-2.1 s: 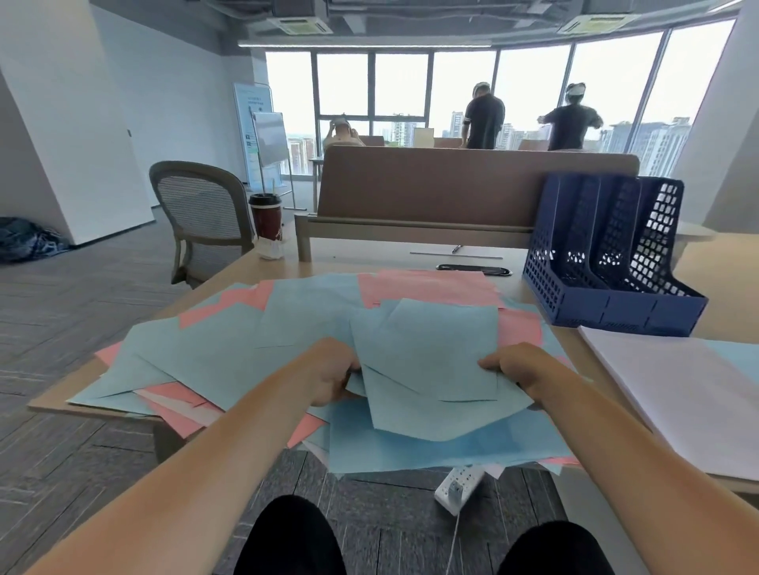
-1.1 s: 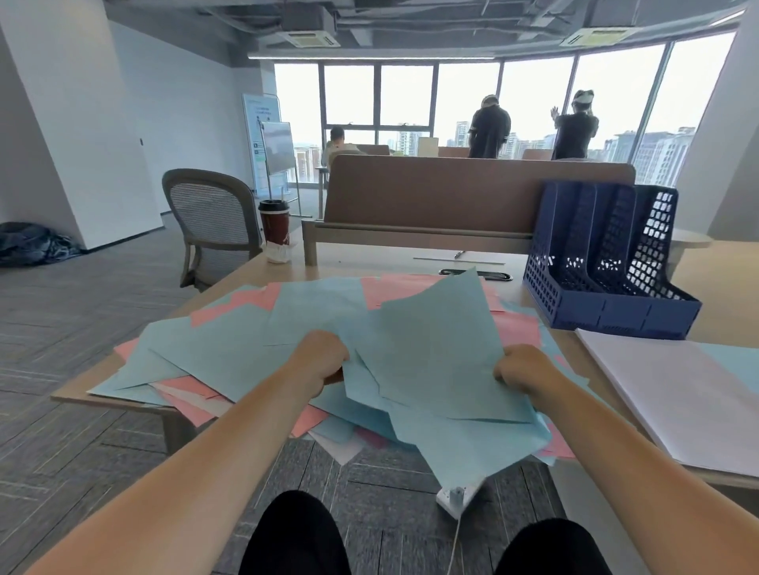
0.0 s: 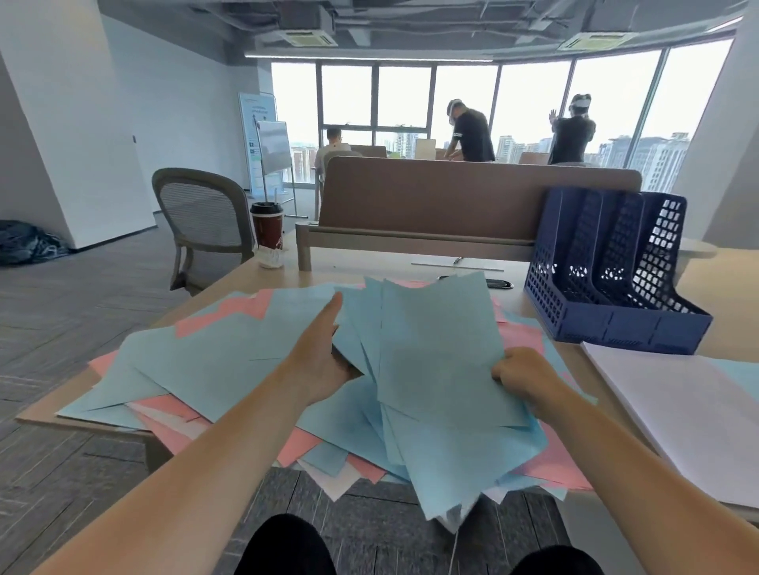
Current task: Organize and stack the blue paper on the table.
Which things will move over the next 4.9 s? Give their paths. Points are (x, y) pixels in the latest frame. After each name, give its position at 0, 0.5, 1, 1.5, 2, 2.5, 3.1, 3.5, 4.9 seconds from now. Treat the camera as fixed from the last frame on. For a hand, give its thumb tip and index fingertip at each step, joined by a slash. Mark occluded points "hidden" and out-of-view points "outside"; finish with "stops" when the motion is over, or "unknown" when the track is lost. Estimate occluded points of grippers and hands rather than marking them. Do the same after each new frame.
stack of blue paper sheets: (439, 379) (422, 359) (421, 328) (417, 242) (419, 255) (403, 266) (401, 251) (409, 286) (421, 371)
left hand: (344, 298)/(379, 315) (377, 346)/(383, 334) (361, 321)/(373, 303) (367, 225)/(354, 216) (357, 249)/(352, 236) (359, 251)/(347, 245) (362, 229)/(355, 223) (373, 291)/(366, 281) (370, 379)/(377, 385)
right hand: (501, 380)/(496, 378) (477, 385)/(462, 368) (472, 335)/(469, 324) (476, 254)/(479, 241) (461, 260)/(469, 259) (455, 252)/(456, 245) (438, 260)/(438, 257) (436, 306)/(432, 300) (460, 361)/(460, 362)

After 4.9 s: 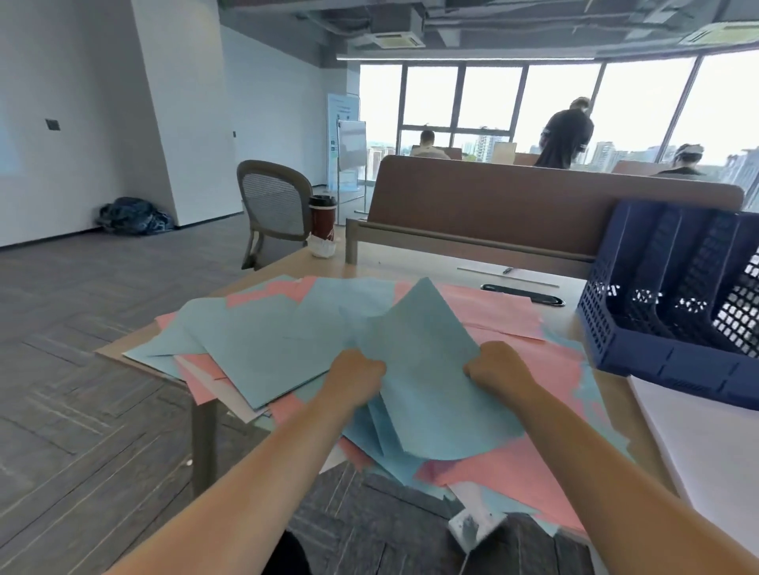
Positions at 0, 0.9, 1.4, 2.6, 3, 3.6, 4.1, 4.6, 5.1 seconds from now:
stack of blue paper sheets: (429, 373) (440, 358) (352, 307) (281, 334) (266, 354) (276, 343) (370, 388) (374, 394) (386, 349)
left hand: (374, 371)/(378, 377) (388, 360)/(393, 349) (309, 300)/(318, 295) (229, 315)/(229, 322) (201, 335)/(196, 341) (211, 326)/(198, 313) (307, 348)/(312, 345) (306, 356)/(311, 356) (324, 321)/(309, 309)
right hand: (474, 370)/(476, 372) (492, 357)/(497, 350) (390, 309)/(390, 314) (323, 321)/(316, 320) (308, 327)/(311, 328) (319, 318)/(323, 308) (388, 348)/(393, 350) (398, 356)/(398, 347) (436, 321)/(432, 312)

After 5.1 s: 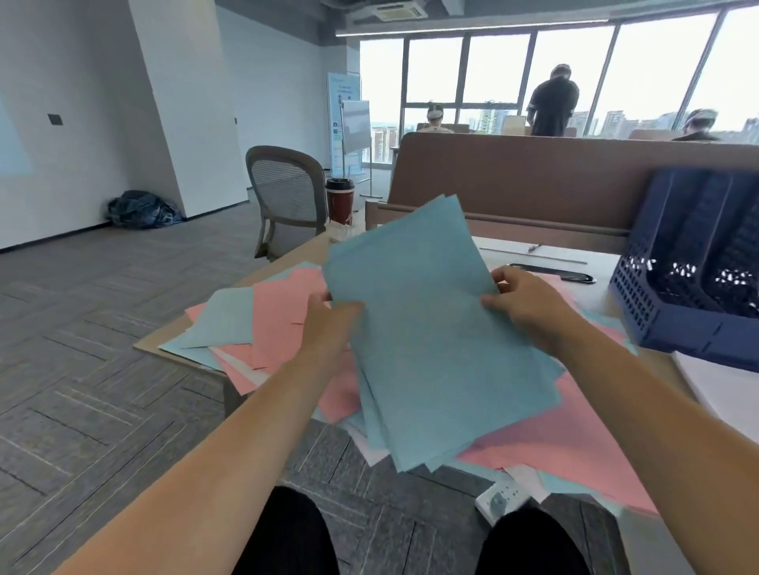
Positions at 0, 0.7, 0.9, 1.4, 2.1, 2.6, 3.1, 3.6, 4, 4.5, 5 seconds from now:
stack of blue paper sheets: (432, 332) (485, 265) (489, 263) (497, 265) (508, 257) (504, 260) (670, 307) outside outside outside outside
left hand: (368, 306)/(349, 294) (450, 237)/(438, 232) (449, 234)/(441, 242) (469, 265)/(466, 267) (477, 279)/(473, 278) (472, 294)/(469, 290) (617, 343)/(613, 334) outside outside outside outside
right hand: (482, 302)/(478, 292) (527, 271)/(521, 273) (528, 261)/(523, 264) (525, 274)/(522, 273) (529, 286)/(531, 286) (522, 308)/(523, 306) (746, 338)/(733, 343) outside outside outside outside

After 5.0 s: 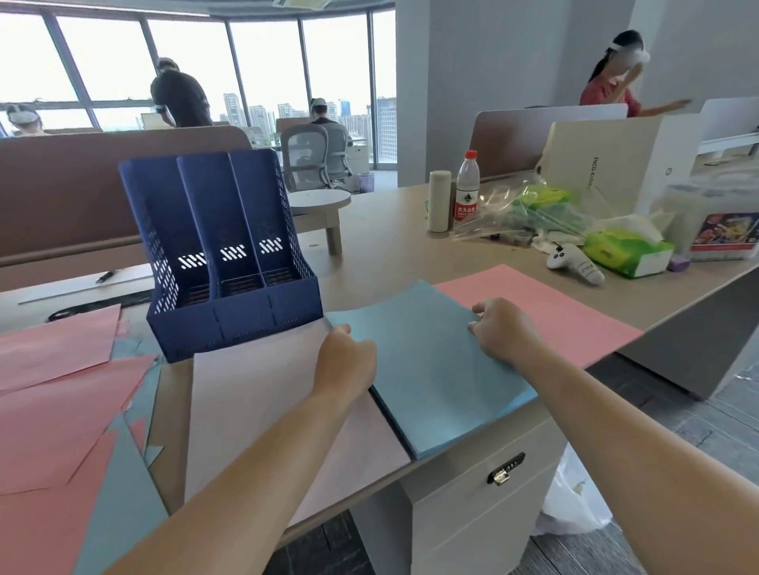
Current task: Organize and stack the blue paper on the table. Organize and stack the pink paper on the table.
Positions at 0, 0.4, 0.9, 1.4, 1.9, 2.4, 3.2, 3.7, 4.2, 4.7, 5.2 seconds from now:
stack of blue paper sheets: (429, 365) (431, 366) (389, 313) stops
stack of pink paper sheets: (57, 350) (57, 350) (57, 350) (57, 350) (57, 350) (57, 350) (84, 397) (127, 410) (139, 431) (105, 453) (62, 477)
left hand: (361, 341)/(344, 317) (365, 340)/(349, 320) (366, 335)/(355, 317) (278, 361)/(292, 359) outside outside outside outside outside outside outside
right hand: (473, 322)/(473, 316) (485, 333)/(474, 333) (481, 332)/(477, 322) (349, 352)/(353, 333) outside outside outside (15, 404)/(76, 385) (26, 408)/(74, 390) (55, 434)/(51, 440) (19, 513)/(52, 496)

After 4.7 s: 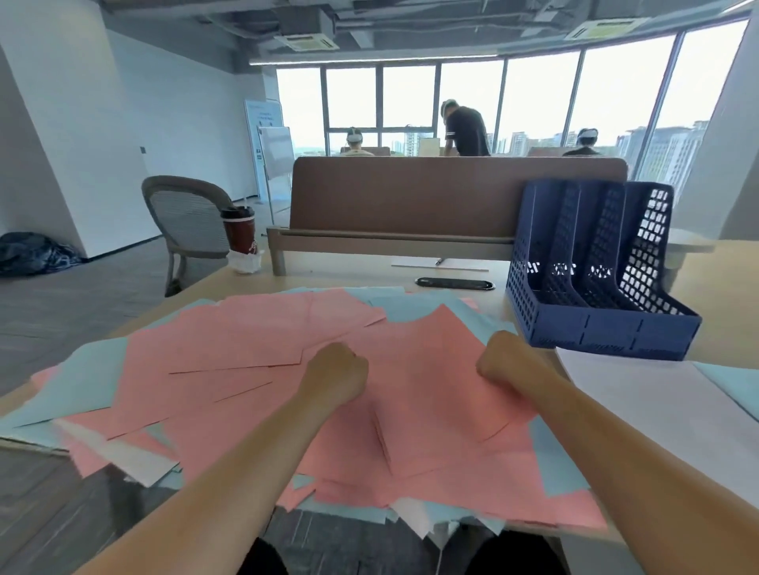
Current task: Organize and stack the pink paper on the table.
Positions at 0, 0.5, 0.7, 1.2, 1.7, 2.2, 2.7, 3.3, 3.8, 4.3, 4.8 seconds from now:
stack of pink paper sheets: (429, 389) (409, 395) (414, 393) (410, 388) (400, 344) (411, 341) (323, 343) (272, 339) (250, 349) (227, 372) (242, 371)
left hand: (351, 365)/(352, 373) (336, 390)/(337, 398) (338, 391)/(344, 395) (356, 392)/(358, 394) (327, 372)/(323, 383) (344, 375)/(341, 382) (232, 350)/(238, 353) (195, 329)/(202, 332) (159, 339)/(164, 344) (124, 359)/(119, 364) (147, 361)/(154, 352)
right hand: (492, 365)/(493, 369) (491, 409)/(490, 407) (492, 405)/(492, 399) (476, 388)/(470, 379) (454, 355)/(450, 358) (470, 362)/(460, 359) (347, 335)/(346, 342) (289, 314)/(290, 319) (271, 328)/(261, 321) (252, 343)/(251, 342) (248, 338)/(278, 336)

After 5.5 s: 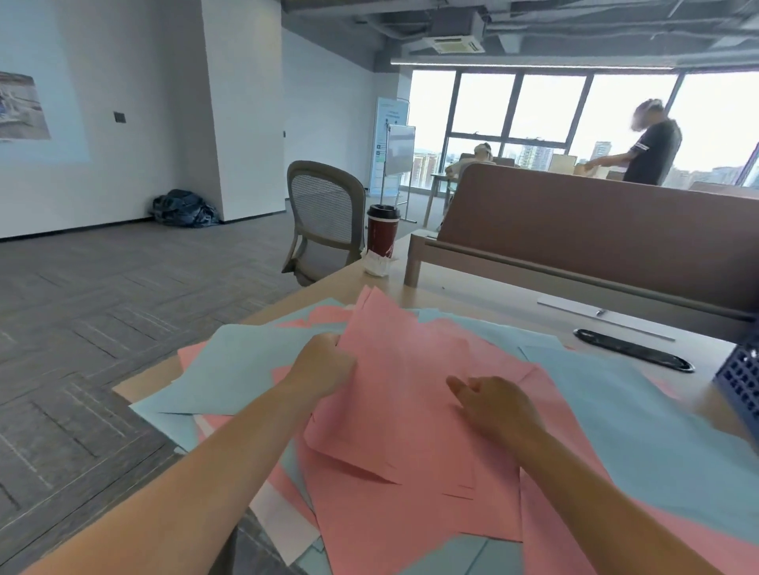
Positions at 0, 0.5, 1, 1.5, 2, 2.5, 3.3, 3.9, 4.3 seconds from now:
stack of pink paper sheets: (394, 391) (410, 403) (429, 394) (454, 388) (531, 482) (537, 459) (584, 516) (569, 507) (556, 471)
left hand: (344, 359)/(353, 357) (353, 367)/(362, 368) (365, 363)/(376, 363) (389, 355)/(394, 358) (454, 426)/(459, 433) (455, 427)/(455, 431) (526, 488)/(511, 457) (506, 463)/(502, 444) (475, 439)/(471, 420)
right hand: (453, 377)/(467, 403) (469, 357)/(477, 364) (491, 360)/(501, 360) (527, 386)/(518, 376) (621, 465)/(595, 453) (620, 451)/(603, 451) (703, 541)/(719, 556) (679, 521)/(693, 525) (707, 498)/(685, 496)

